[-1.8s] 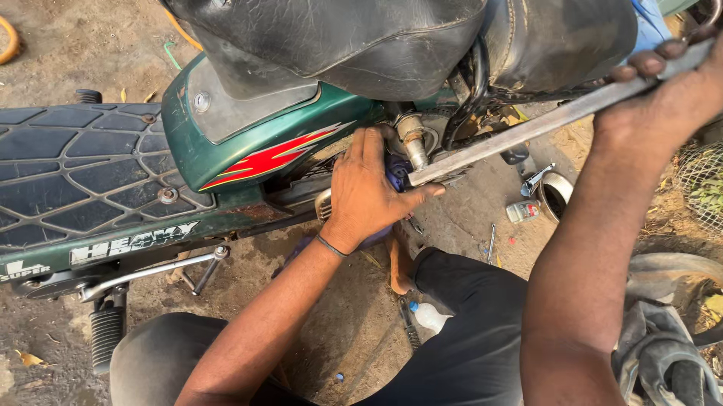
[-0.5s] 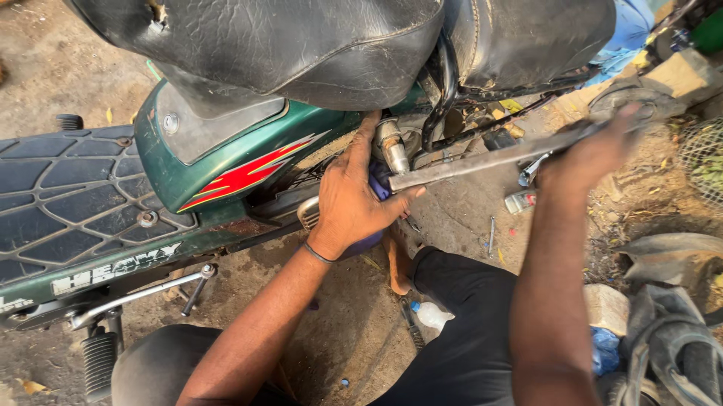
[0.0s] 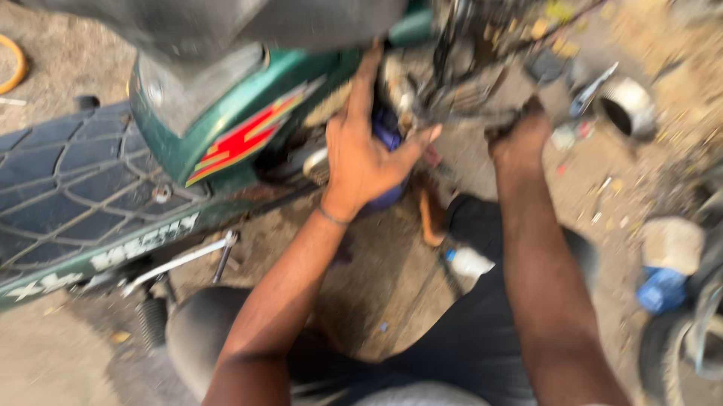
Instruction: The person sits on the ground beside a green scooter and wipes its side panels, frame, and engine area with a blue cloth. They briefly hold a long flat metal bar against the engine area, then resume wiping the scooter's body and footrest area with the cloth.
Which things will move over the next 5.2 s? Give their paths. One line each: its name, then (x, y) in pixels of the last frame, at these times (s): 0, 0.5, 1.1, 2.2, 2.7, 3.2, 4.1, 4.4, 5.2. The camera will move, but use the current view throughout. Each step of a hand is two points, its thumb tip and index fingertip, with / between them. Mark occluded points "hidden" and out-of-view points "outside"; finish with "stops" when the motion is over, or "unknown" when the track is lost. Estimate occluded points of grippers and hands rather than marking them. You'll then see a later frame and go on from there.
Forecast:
long flat metal bar wrench: (469, 117) (543, 58) (535, 83) (571, 39) (477, 115) (475, 98) (576, 26) (462, 110) (510, 58)
blue-purple cloth: (385, 158) (387, 158) (384, 188) (385, 193) (388, 195) (397, 191) (390, 190) stops
right hand: (551, 78)/(538, 65) outside (691, 18)/(699, 22) outside (547, 86)/(536, 95) (608, 38)/(609, 36) outside (544, 97)/(533, 100) outside

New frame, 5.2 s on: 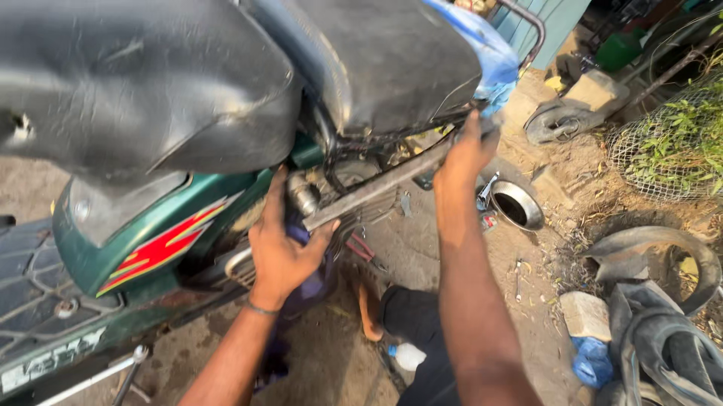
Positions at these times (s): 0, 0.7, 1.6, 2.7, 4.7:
long flat metal bar wrench: (398, 175) (396, 193) (374, 192) (405, 197) (408, 135)
blue-purple cloth: (298, 288) (295, 299) (302, 304) (301, 292) (305, 286)
right hand: (476, 109)/(487, 102) (484, 131)/(484, 137) (447, 154)/(449, 154) (461, 156)/(457, 158) (519, 18)/(520, 26)

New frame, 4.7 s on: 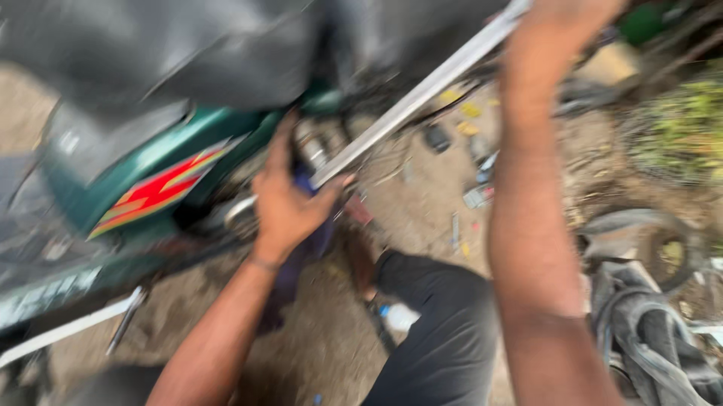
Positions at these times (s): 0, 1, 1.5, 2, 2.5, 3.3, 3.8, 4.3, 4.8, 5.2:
long flat metal bar wrench: (424, 90) (375, 150) (405, 89) (426, 102) (428, 125) hidden hidden (424, 128) stops
blue-purple cloth: (307, 242) (308, 261) (301, 257) (306, 250) (308, 236) (304, 248) (314, 235) (311, 240) (308, 245) (307, 249)
right hand: outside (479, 103)/(470, 99) outside (538, 10)/(536, 6) (493, 61)/(479, 52) unknown

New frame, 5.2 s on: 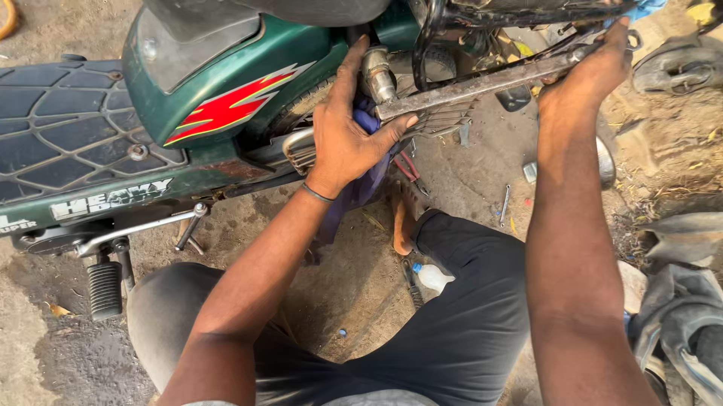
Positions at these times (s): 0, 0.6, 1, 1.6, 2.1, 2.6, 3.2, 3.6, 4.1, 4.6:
long flat metal bar wrench: (503, 78) (518, 68) (480, 51) (562, 83) hidden hidden hidden hidden hidden hidden
blue-purple cloth: (357, 189) (362, 182) (351, 197) (306, 213) (391, 97) (351, 189) (364, 174) (333, 130) (322, 115) (330, 149)
left hand: (418, 123)/(361, 36) (415, 127)/(360, 43) (410, 126)/(356, 38) (270, 171)/(250, 128) (381, 91)/(385, 30) (376, 71)/(379, 24) (372, 83)/(375, 27) (388, 73)/(385, 39) (378, 68)/(383, 40) (334, 67)/(333, 23)
right hand: (629, 26)/(615, 15) outside outside (584, 62)/(544, 78) (617, 179)/(616, 182) (494, 257)/(492, 261) (532, 139)/(527, 131) (456, 174)/(454, 163) (465, 169)/(463, 161) (456, 175)/(454, 165)

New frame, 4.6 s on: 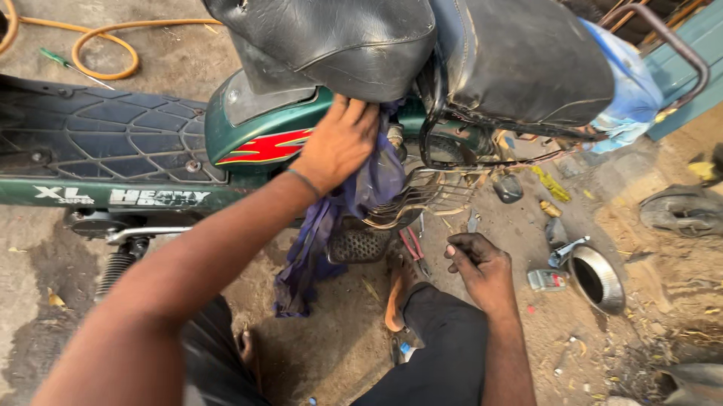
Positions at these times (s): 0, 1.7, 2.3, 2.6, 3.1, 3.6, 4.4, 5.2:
blue-purple cloth: (345, 203) (237, 197) (249, 251) (318, 246) (380, 205) (390, 208) (410, 248) (431, 213)
left hand: (362, 140)/(368, 111) (264, 91)/(246, 74) (222, 150)/(203, 124) (337, 233)/(333, 204) (302, 170)/(327, 187) (276, 170)/(302, 183) (308, 201)/(308, 214) (303, 206)/(304, 216)
right hand: (451, 250)/(451, 242) (456, 266)/(456, 256) (416, 249)/(417, 238) (363, 277)/(381, 235) (372, 185)/(377, 162) (416, 215)/(416, 198) (426, 141)/(435, 139) (458, 142)/(473, 135)

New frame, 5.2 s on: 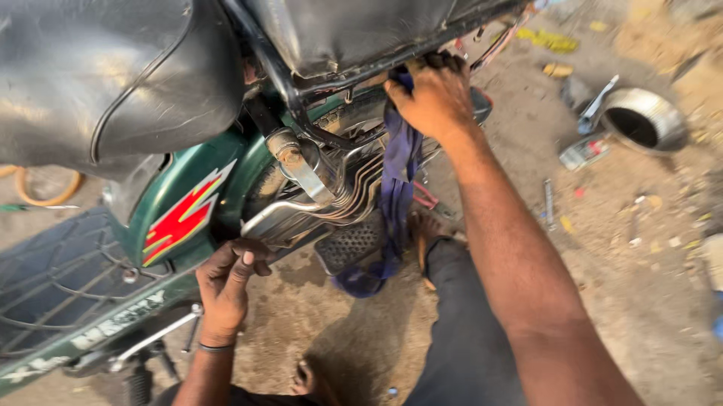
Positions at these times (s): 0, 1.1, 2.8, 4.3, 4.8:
blue-purple cloth: (398, 175) (392, 208) hidden (455, 149) (457, 140)
left hand: (250, 253)/(262, 258) (265, 247)/(266, 252) (283, 260)/(275, 267) (298, 261)/(291, 257) (303, 263)/(296, 261)
right hand: (382, 83)/(397, 62) (335, 107)/(345, 107) unknown

